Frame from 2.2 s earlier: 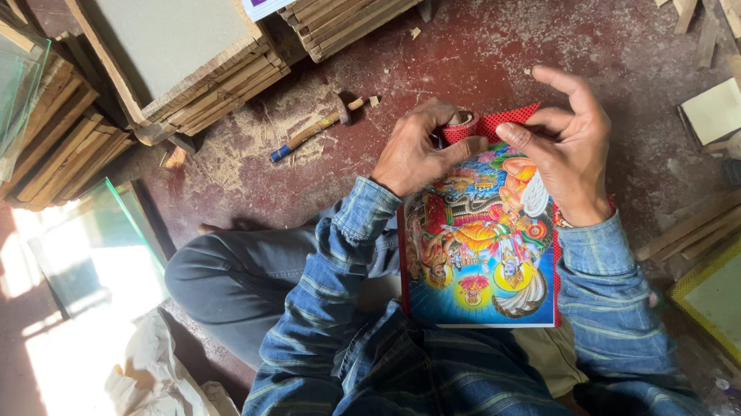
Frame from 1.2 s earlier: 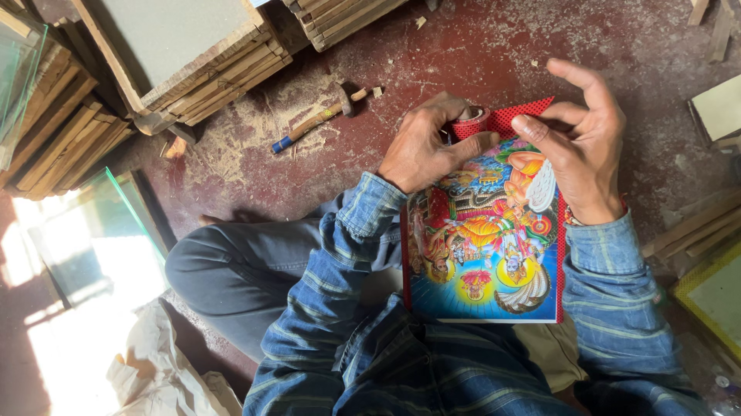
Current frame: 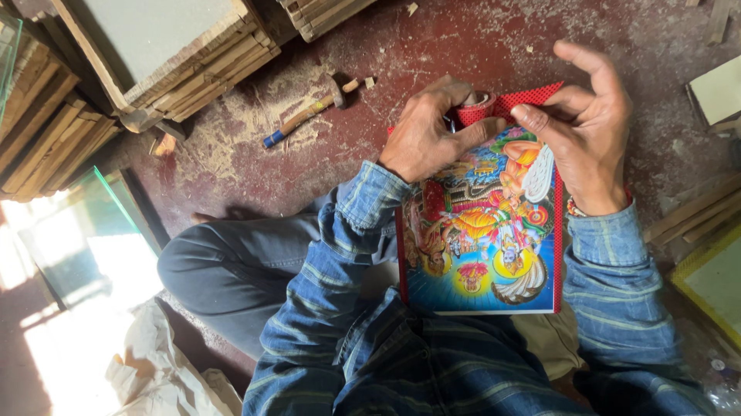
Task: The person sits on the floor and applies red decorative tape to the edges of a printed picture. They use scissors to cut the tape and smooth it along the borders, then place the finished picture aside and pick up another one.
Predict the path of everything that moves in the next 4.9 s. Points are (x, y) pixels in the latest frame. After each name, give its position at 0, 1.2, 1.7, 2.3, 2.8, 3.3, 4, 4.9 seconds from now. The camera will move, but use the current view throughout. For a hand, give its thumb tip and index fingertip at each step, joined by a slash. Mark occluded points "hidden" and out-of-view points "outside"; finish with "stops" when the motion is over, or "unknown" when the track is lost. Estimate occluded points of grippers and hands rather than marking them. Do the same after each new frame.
colorful deity picture: (479, 220) (482, 219) (481, 219) (483, 213) (479, 205) (482, 208) stops
roll of red patterned tape: (474, 107) (475, 109) (476, 108) (392, 99) (371, 105) stops
left hand: (504, 128)/(485, 104) (502, 130)/(480, 114) (501, 129)/(479, 116) (427, 108)/(405, 108) (396, 117)/(372, 109) (398, 118)/(365, 113) stops
right hand: (517, 113)/(558, 55) (524, 114)/(562, 57) (522, 117)/(563, 59) (576, 101)/(632, 45) (589, 105)/(667, 41) (590, 114)/(671, 57) (592, 115)/(667, 58) (596, 125)/(661, 78)

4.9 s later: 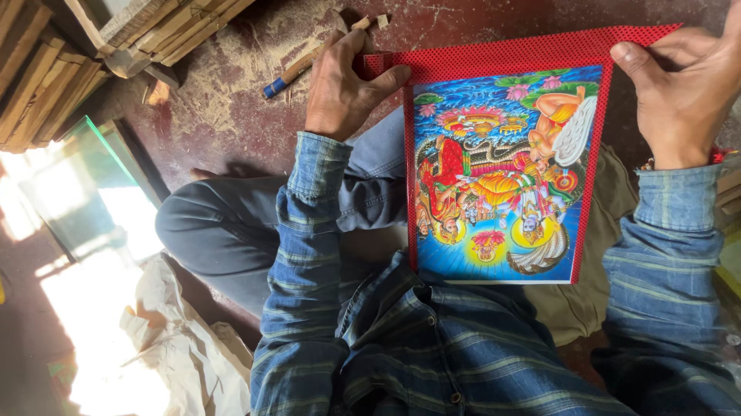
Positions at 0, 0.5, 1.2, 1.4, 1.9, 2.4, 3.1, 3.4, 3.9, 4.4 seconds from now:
colorful deity picture: (501, 173) (500, 174) (492, 176) (492, 177) (512, 148) (496, 147) (484, 155) (489, 144) (499, 144) (483, 163)
roll of red patterned tape: (372, 66) (369, 69) (368, 70) (368, 74) (366, 82) (356, 113) (352, 119) (352, 119) (355, 124) (347, 110)
left hand: (412, 74)/(368, 68) (409, 75)/(367, 71) (396, 83)/(370, 75) (395, 87)/(372, 76) (399, 92)/(376, 84) (387, 118)/(358, 121) (381, 123)/(352, 125) (379, 123)/(351, 125) (383, 123)/(353, 124) (375, 115)/(346, 119)
right hand: (634, 77)/(721, 17) (630, 75)/(720, 9) (617, 73)/(711, 0) (611, 71)/(705, 7) (589, 2)/outside outside outside unknown

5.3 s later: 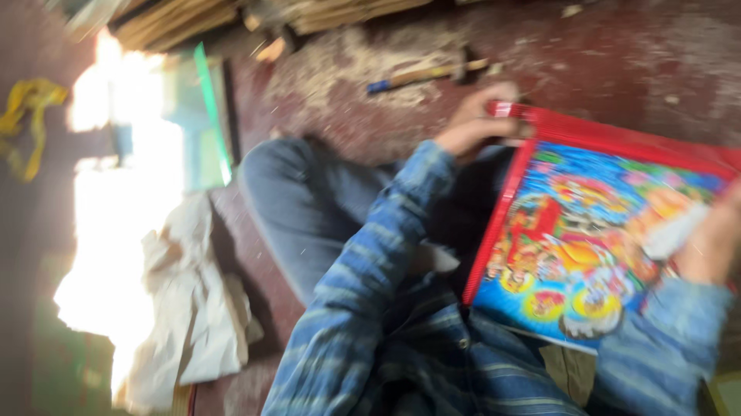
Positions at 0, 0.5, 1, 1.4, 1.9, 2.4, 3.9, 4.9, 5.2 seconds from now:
colorful deity picture: (585, 237) (574, 235) (564, 236) (555, 233) (564, 230) (570, 235) (565, 220) (561, 230) (567, 225)
roll of red patterned tape: (501, 109) (499, 109) (504, 110) (483, 115) (500, 116) (511, 113) (487, 103) (486, 107) (485, 96)
crumpled white paper: (174, 295) (174, 295) (174, 295) (174, 295) (144, 321) outside hidden (120, 345) (120, 345)
left hand: (521, 130)/(508, 115) (517, 125)/(509, 105) (511, 113)/(506, 91) (246, 190)/(225, 182) (194, 296)/(181, 299) outside (504, 105)/(500, 81) (498, 120)/(497, 90) (498, 110)/(496, 79)
right hand: (714, 144)/outside (600, 115)/(628, 55) (524, 123)/(507, 88) (507, 125)/(489, 87) (528, 122)/(505, 85) (525, 126)/(507, 80) outside outside (556, 108)/(572, 32)

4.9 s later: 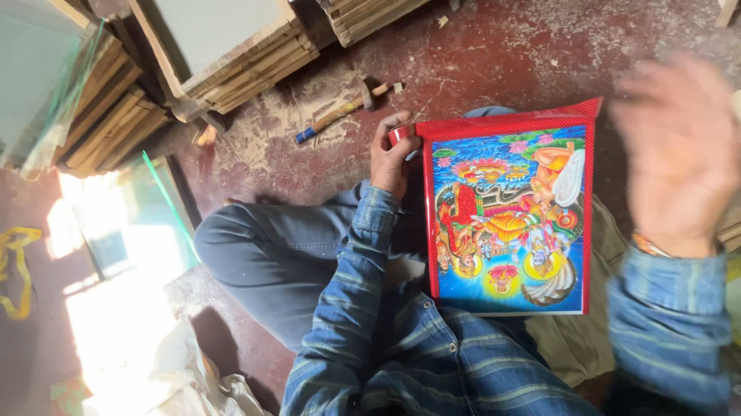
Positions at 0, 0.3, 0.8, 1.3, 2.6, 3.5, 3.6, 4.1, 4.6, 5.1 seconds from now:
colorful deity picture: (506, 217) (508, 211) (503, 214) (491, 220) (480, 220) (471, 223) (467, 227) (466, 227) (473, 232) (474, 237)
roll of red patterned tape: (401, 135) (396, 127) (399, 129) (401, 131) (383, 140) (377, 149) (373, 150) stops
left hand: (415, 142)/(405, 118) (410, 135)/(400, 110) (403, 133)/(394, 111) (411, 135)/(377, 108) (140, 308)/(143, 316) (164, 294)/(177, 294) (164, 291)/(179, 294) (136, 253)/(117, 258) (119, 105)/(95, 102) (134, 106)/(119, 101)
right hand: (716, 122)/(682, 85) (423, 129)/(413, 67) (422, 138)/(404, 113) (427, 140)/(405, 111) (400, 131)/(375, 113) (390, 146)/(367, 125) (387, 147)/(363, 125) stops

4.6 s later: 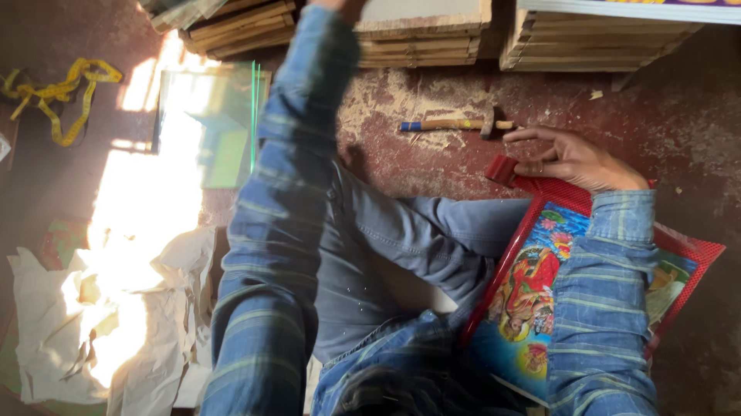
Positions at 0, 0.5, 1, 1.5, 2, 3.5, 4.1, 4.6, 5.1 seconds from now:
colorful deity picture: (553, 295) (547, 298) (569, 290) (561, 294) (565, 293) stops
roll of red patterned tape: (501, 170) (507, 165) (529, 162) stops
large metal scissors: hidden hidden (350, 247) (370, 243) (378, 235) (415, 282) (473, 220) (487, 206) (482, 204)
left hand: outside (346, 4)/outside (327, 244)/(330, 236) (400, 304)/(399, 278) (415, 261)/(390, 244) (370, 307)/(380, 270) (436, 246)/(437, 230) (449, 226)/(450, 215) (447, 228)/(446, 217)
right hand: (521, 174)/(503, 138) (518, 171)/(506, 138) (529, 161)/(509, 148) (524, 164)/(514, 156) (528, 164)/(520, 153) (519, 166)/(519, 166) (517, 166)/(521, 166) (514, 165)/(518, 166) (512, 162)/(515, 162)

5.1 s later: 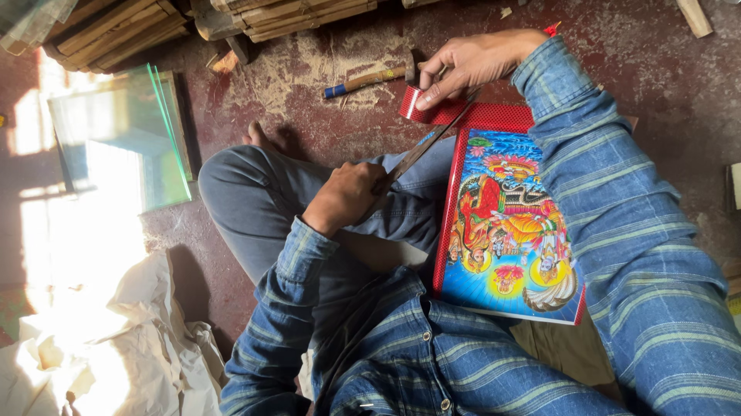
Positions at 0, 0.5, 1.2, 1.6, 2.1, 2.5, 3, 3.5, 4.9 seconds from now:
colorful deity picture: (518, 220) (533, 209) (533, 209) (533, 209) (537, 212) (541, 208) (551, 211) (549, 261) (551, 272)
roll of red patterned tape: (415, 104) outside (653, 147) (669, 139) stops
large metal scissors: (410, 159) (386, 106) (416, 103) (407, 110) stops
left hand: (385, 194)/(382, 183) (366, 150)/(363, 130) (422, 120)/(415, 100) (467, 105)/(465, 119) (468, 125)/(474, 121) (456, 104)/(475, 106) (528, 108)/(524, 110) (500, 183)/(496, 179) (447, 186)/(428, 156)
right hand: (421, 109)/(427, 107) outside (630, 146)/(646, 145) (680, 138)/(700, 129) (621, 157)/(625, 144) (659, 141)/(643, 128) (676, 131)/(674, 125) (700, 245)/(696, 242) (689, 259)/(693, 259)

